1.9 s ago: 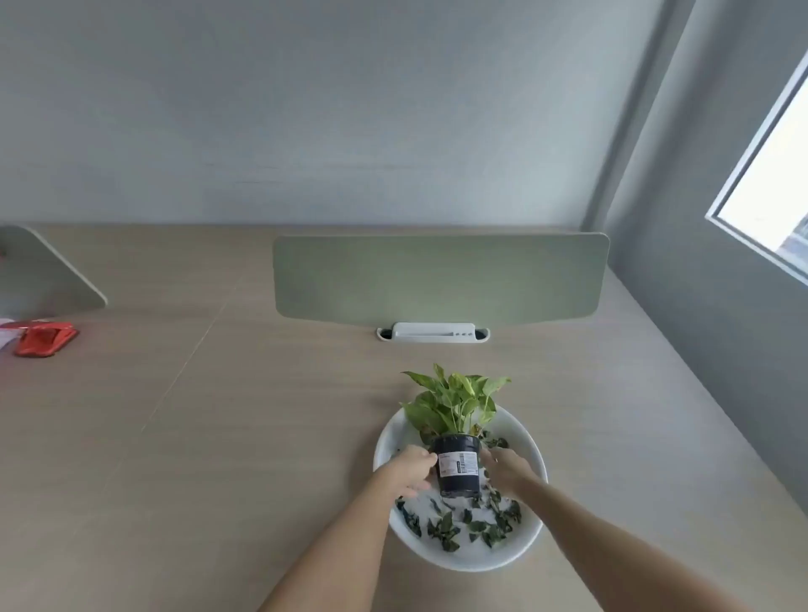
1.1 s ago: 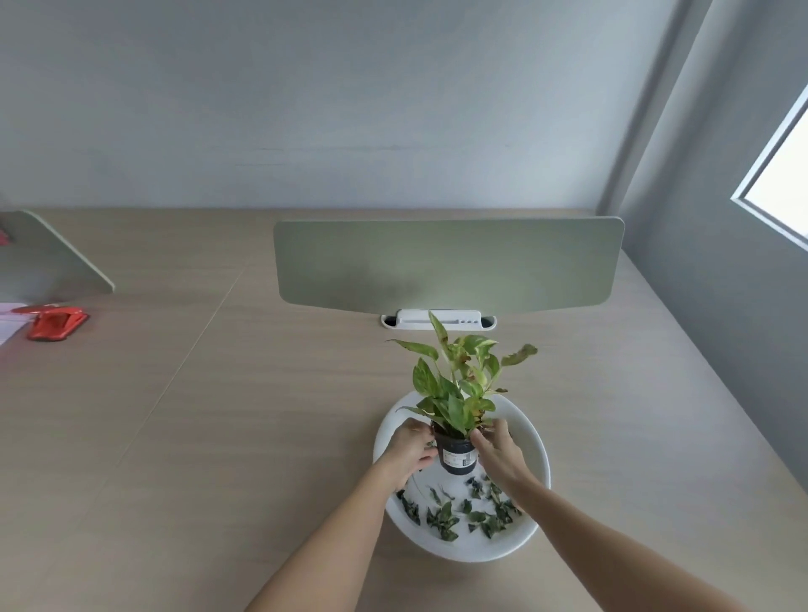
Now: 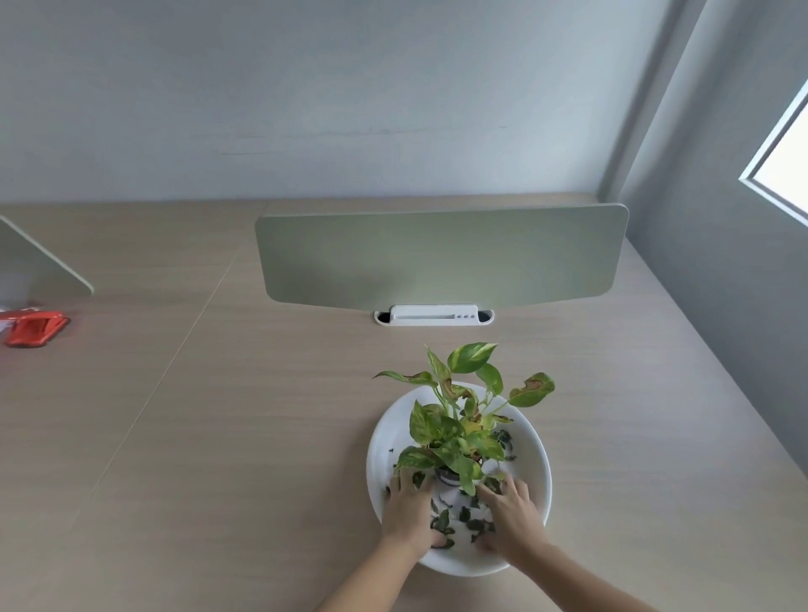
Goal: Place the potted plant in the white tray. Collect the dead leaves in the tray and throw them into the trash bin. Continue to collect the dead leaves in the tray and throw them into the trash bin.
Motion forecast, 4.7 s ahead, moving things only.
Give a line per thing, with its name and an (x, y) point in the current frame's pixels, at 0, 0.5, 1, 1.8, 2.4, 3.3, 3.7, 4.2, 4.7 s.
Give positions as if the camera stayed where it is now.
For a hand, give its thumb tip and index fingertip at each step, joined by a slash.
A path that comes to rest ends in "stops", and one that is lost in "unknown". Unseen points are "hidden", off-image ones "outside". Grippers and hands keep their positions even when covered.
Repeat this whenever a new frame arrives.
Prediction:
bunch of dead leaves: (460, 520) (450, 508) (477, 516) outside outside hidden hidden hidden hidden
bunch of dead leaves: (502, 443) (502, 443) (502, 443) (502, 443) (502, 443) (502, 443) (502, 443) (502, 443) (458, 507)
left hand: (444, 538)/(433, 478) (428, 500)/(436, 496) (453, 505)/(451, 496) outside outside outside (504, 545)/(514, 553) (412, 458)/(415, 464) (425, 472)/(432, 452)
right hand: (488, 533)/(473, 485) (488, 515)/(480, 514) (514, 498)/(521, 494) outside outside outside (620, 527)/(613, 528) (512, 456)/(493, 448) (490, 467)/(475, 447)

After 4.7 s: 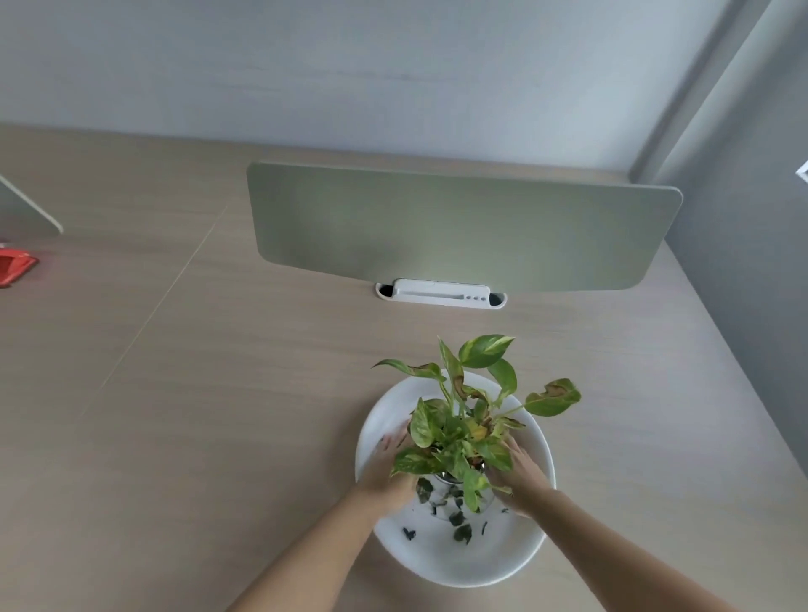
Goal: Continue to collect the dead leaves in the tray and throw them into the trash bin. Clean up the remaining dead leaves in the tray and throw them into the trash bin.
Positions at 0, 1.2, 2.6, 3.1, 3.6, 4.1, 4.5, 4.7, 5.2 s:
bunch of dead leaves: (451, 507) (472, 547) (497, 513) (650, 588) outside outside hidden hidden hidden
left hand: (419, 467)/(428, 445) (443, 527)/(445, 515) (456, 530)/(457, 516) (589, 595)/(596, 586) outside outside outside outside outside
right hand: (490, 468)/(475, 445) (500, 531)/(489, 524) (502, 519)/(515, 516) outside outside outside outside outside (685, 609)/outside

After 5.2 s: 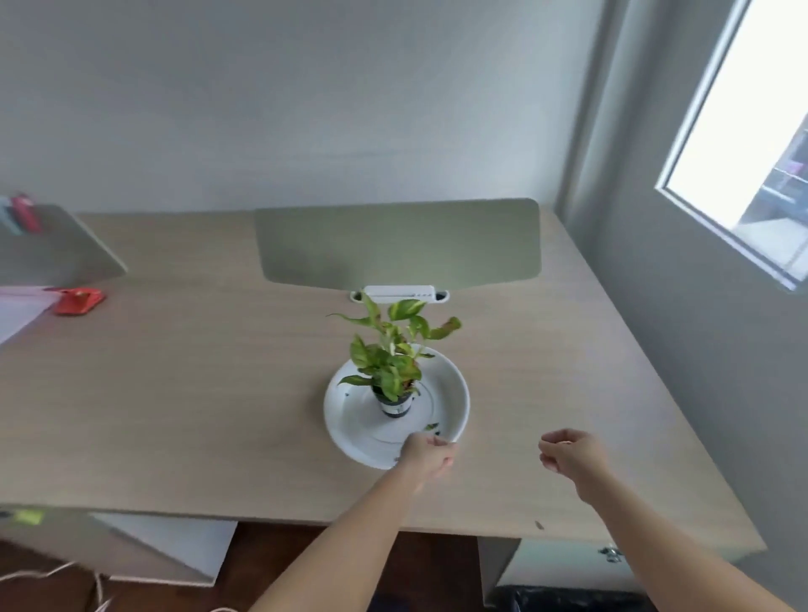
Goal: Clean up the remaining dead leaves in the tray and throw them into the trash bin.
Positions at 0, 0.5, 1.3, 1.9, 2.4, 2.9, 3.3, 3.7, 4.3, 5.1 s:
small potted plant in a black pot: (393, 366) (385, 360) (380, 347) (375, 346) (394, 368) stops
few small dead leaf scraps: (431, 428) (431, 428) (431, 428) (431, 428) (431, 428) (431, 428) (406, 452) (405, 453) (393, 452) (386, 421)
left hand: (459, 457)/(452, 459) (405, 408)/(392, 388) (397, 380)/(390, 369) (394, 364)/(379, 358) (363, 416)/(366, 381) (367, 453)/(373, 448) (394, 444)/(398, 441) (396, 454)/(394, 451) (373, 442)/(374, 445) (382, 425)/(378, 424)
right hand: (541, 450)/(544, 449) (440, 402)/(428, 399) (440, 423)/(411, 430) (397, 434)/(393, 439) (449, 439)/(441, 430) (449, 424)/(431, 419) (421, 444)/(438, 432) (430, 438)/(428, 434) (414, 451)/(411, 441) (456, 428)/(457, 427)

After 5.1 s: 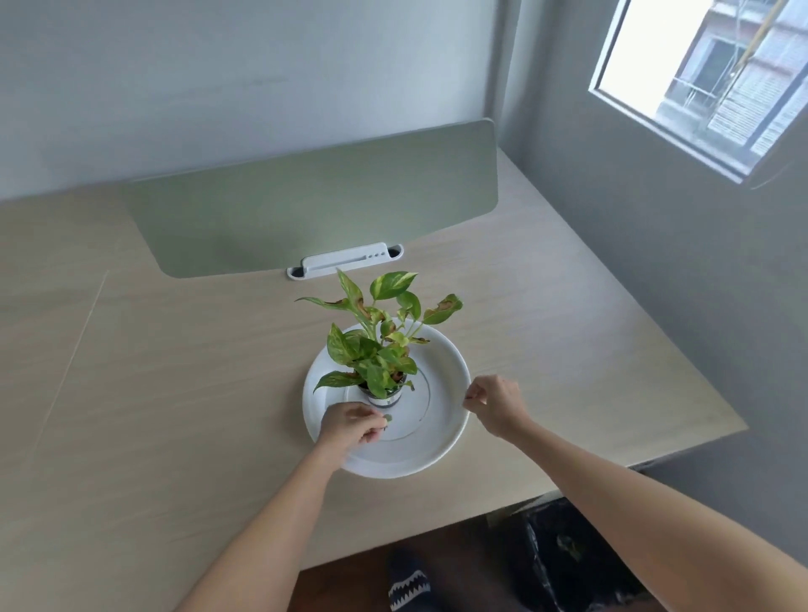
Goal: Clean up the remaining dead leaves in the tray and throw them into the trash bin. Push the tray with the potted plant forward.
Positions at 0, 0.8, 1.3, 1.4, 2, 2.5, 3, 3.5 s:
small potted plant in a black pot: (377, 352) (377, 352) (377, 352) (377, 352) (377, 352) (377, 352) (377, 352) (352, 286)
round white tray: (386, 400) (386, 400) (386, 400) (386, 400) (386, 400) (386, 400) (385, 387) (362, 331)
few small dead leaf scraps: (386, 419) (686, 544) (647, 538) hidden hidden hidden hidden hidden
left hand: (385, 427)/(381, 427) (675, 550)/(674, 542) (621, 538)/(623, 527) (640, 536)/(639, 532) (585, 439)/(591, 448) (384, 447)/(375, 445) (335, 421)/(337, 410) (316, 354)/(315, 350)
right hand: (467, 405)/(467, 404) (719, 550)/(721, 554) (686, 564)/(673, 554) (684, 560)/(681, 555) (654, 430)/(661, 452) (517, 417)/(513, 428) (462, 406)/(454, 410) (420, 365)/(413, 364)

